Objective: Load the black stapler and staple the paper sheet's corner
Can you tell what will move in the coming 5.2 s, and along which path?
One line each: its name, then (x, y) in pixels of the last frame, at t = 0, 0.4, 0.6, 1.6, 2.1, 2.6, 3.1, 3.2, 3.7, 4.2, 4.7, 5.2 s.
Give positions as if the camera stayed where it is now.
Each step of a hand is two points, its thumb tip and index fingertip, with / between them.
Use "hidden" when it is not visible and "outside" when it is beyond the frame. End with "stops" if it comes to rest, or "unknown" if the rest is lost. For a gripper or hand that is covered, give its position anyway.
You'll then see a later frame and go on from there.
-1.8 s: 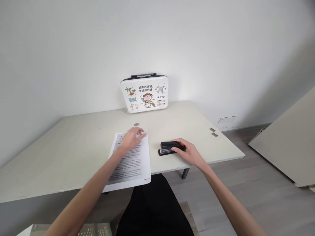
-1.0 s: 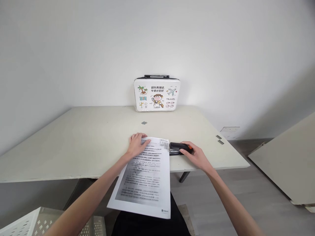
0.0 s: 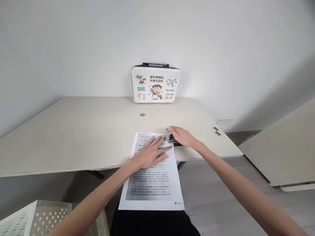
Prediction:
black stapler: (177, 140) (178, 140) (177, 140) (176, 141) (177, 140) (176, 140) (180, 141) (179, 140) (178, 140) (197, 130) stops
printed paper sheet: (153, 169) (152, 170) (153, 170) (154, 170) (154, 171) (154, 171) (154, 170) (154, 170) (142, 169) (165, 144) (173, 140) (186, 133)
left hand: (168, 157)/(173, 147) (168, 158)/(173, 149) (169, 158)/(174, 148) (169, 158)/(175, 148) (170, 159)/(175, 149) (170, 158)/(175, 148) (170, 158)/(174, 148) (169, 158)/(174, 149) (156, 155)/(161, 147) (176, 133)/(177, 131) (161, 150)/(162, 137) (182, 141)/(179, 133)
right hand: (169, 127)/(166, 132) (169, 127)/(167, 133) (169, 128)/(166, 133) (167, 130)/(167, 136) (169, 128)/(167, 134) (168, 130)/(166, 135) (167, 134)/(165, 133) (166, 134)/(164, 133) (180, 143)/(179, 139) (199, 130)/(197, 129) (200, 130)/(198, 129) (197, 129)/(197, 130)

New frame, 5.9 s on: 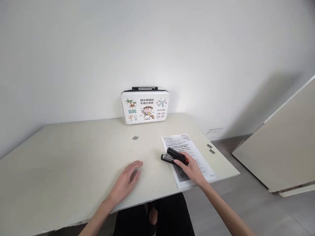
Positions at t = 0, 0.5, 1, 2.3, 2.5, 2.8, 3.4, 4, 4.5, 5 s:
black stapler: (175, 157) (150, 166) (151, 164) (144, 151) (149, 145) (145, 146) (133, 144) (131, 140) stops
strip of staples: hidden hidden hidden (127, 148) (124, 153) (124, 153) (124, 155) (125, 157) (170, 153) (211, 154)
left hand: (139, 172)/(143, 165) (135, 169)/(136, 161) (134, 166)/(134, 159) (126, 149)/(128, 150) (131, 148)/(132, 143) (133, 154)/(135, 144) (119, 145)/(124, 148) (123, 146)/(134, 147) (130, 147)/(140, 151) (132, 146)/(139, 149)
right hand: (176, 159)/(177, 156) (151, 168)/(152, 163) (162, 159)/(157, 159) (150, 153)/(145, 151) (150, 147)/(151, 145) (144, 148)/(146, 145) (132, 146)/(133, 143) (126, 163)/(126, 155) (171, 157)/(173, 153) (208, 153)/(214, 156)

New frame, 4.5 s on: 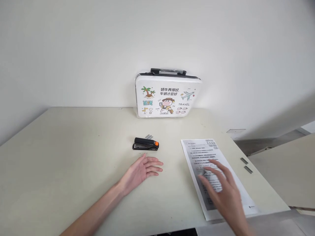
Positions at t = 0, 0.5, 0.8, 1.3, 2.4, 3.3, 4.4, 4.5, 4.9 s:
printed paper sheet: (213, 175) (213, 175) (213, 175) (213, 175) (213, 175) (181, 184) (148, 185) stops
strip of staples: (202, 172) (250, 173) stops
left hand: (146, 154)/(158, 161) (148, 152)/(156, 156) (149, 153)/(156, 156) (149, 153)/(157, 154) (145, 148)/(148, 143) (154, 160)/(156, 157) (143, 159)/(142, 151) (142, 159)/(142, 150) (140, 149)/(142, 142)
right hand: (203, 177)/(204, 169) (247, 171)/(252, 175) (246, 170)/(255, 173) (220, 177)/(219, 171) (214, 178)/(210, 174) (173, 196)/(175, 175) (199, 180)/(193, 180) stops

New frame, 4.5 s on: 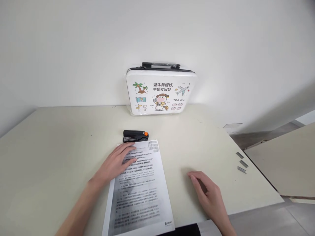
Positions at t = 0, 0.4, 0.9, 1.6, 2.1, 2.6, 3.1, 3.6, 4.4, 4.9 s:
black stapler: (135, 136) (135, 136) (139, 134) (190, 169) (187, 168) (187, 168) (187, 168) stops
printed paper sheet: (138, 186) (137, 187) (141, 188) (141, 188) (141, 188) (141, 188) (141, 188) (127, 183) (122, 184) (122, 184)
left hand: (135, 159)/(136, 150) (133, 149)/(134, 141) (137, 135)/(138, 132) (190, 174)/(191, 166) (169, 174)/(171, 160) (179, 172)/(177, 168) (167, 171)/(166, 168) (152, 169)/(154, 163) (145, 133)/(142, 131) (142, 133)/(141, 131)
right hand: (193, 178)/(188, 178) (192, 179)/(187, 178) (194, 179)/(187, 177) (208, 171)/(199, 165) (207, 167)/(197, 164) (206, 167)/(197, 163) (205, 168)/(196, 163) (203, 168)/(196, 162) stops

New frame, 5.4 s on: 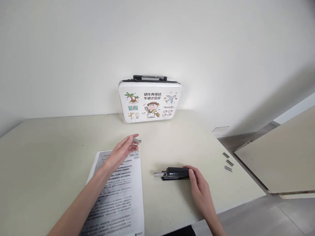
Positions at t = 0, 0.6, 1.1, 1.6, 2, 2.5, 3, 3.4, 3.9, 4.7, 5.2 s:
black stapler: (177, 173) (177, 173) (177, 172) (177, 173) (177, 173) (178, 172) (177, 173) (177, 174) (175, 178) (173, 187) (172, 187)
strip of staples: (136, 140) (150, 157) (158, 171) (160, 172) (160, 173) (160, 172) (160, 173) (159, 174) (162, 183) hidden hidden
left hand: (132, 137)/(138, 137) (148, 155)/(151, 157) (161, 174)/(163, 172) (161, 176)/(162, 172) (160, 177)/(162, 173) (160, 176)/(161, 172) (160, 176)/(162, 172) (159, 179)/(160, 174) (163, 190)/(163, 185) (167, 194)/(167, 191) (151, 174)/(151, 166)
right hand: (191, 171)/(185, 167) (192, 171)/(185, 168) (192, 170)/(186, 167) (192, 170)/(186, 166) (193, 170)/(186, 167) (192, 170)/(186, 166) (192, 171)/(186, 167) (192, 171)/(186, 169) (180, 181)/(181, 168) (176, 194)/(177, 175) (175, 190)/(178, 178)

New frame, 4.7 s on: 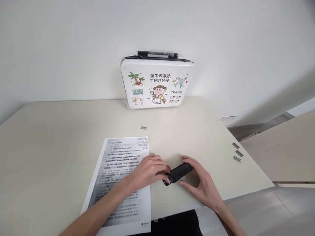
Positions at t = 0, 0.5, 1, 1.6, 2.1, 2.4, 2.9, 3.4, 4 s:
black stapler: (178, 173) (178, 173) (179, 173) (179, 172) (182, 167) stops
printed paper sheet: (121, 182) (121, 182) (120, 194) (135, 213) (132, 212) (133, 212) (129, 215) (131, 212) (137, 210)
left hand: (173, 180)/(172, 177) (156, 160)/(156, 152) (138, 142)/(133, 143) (152, 154)/(150, 153) (149, 152)/(148, 152) (152, 153)/(151, 153) (153, 162)/(155, 156) (159, 202)/(170, 178) (160, 197)/(170, 177)
right hand: (181, 179)/(183, 162) (180, 176)/(183, 165) (180, 176)/(184, 166) (181, 175)/(185, 167) (183, 172)/(186, 166) stops

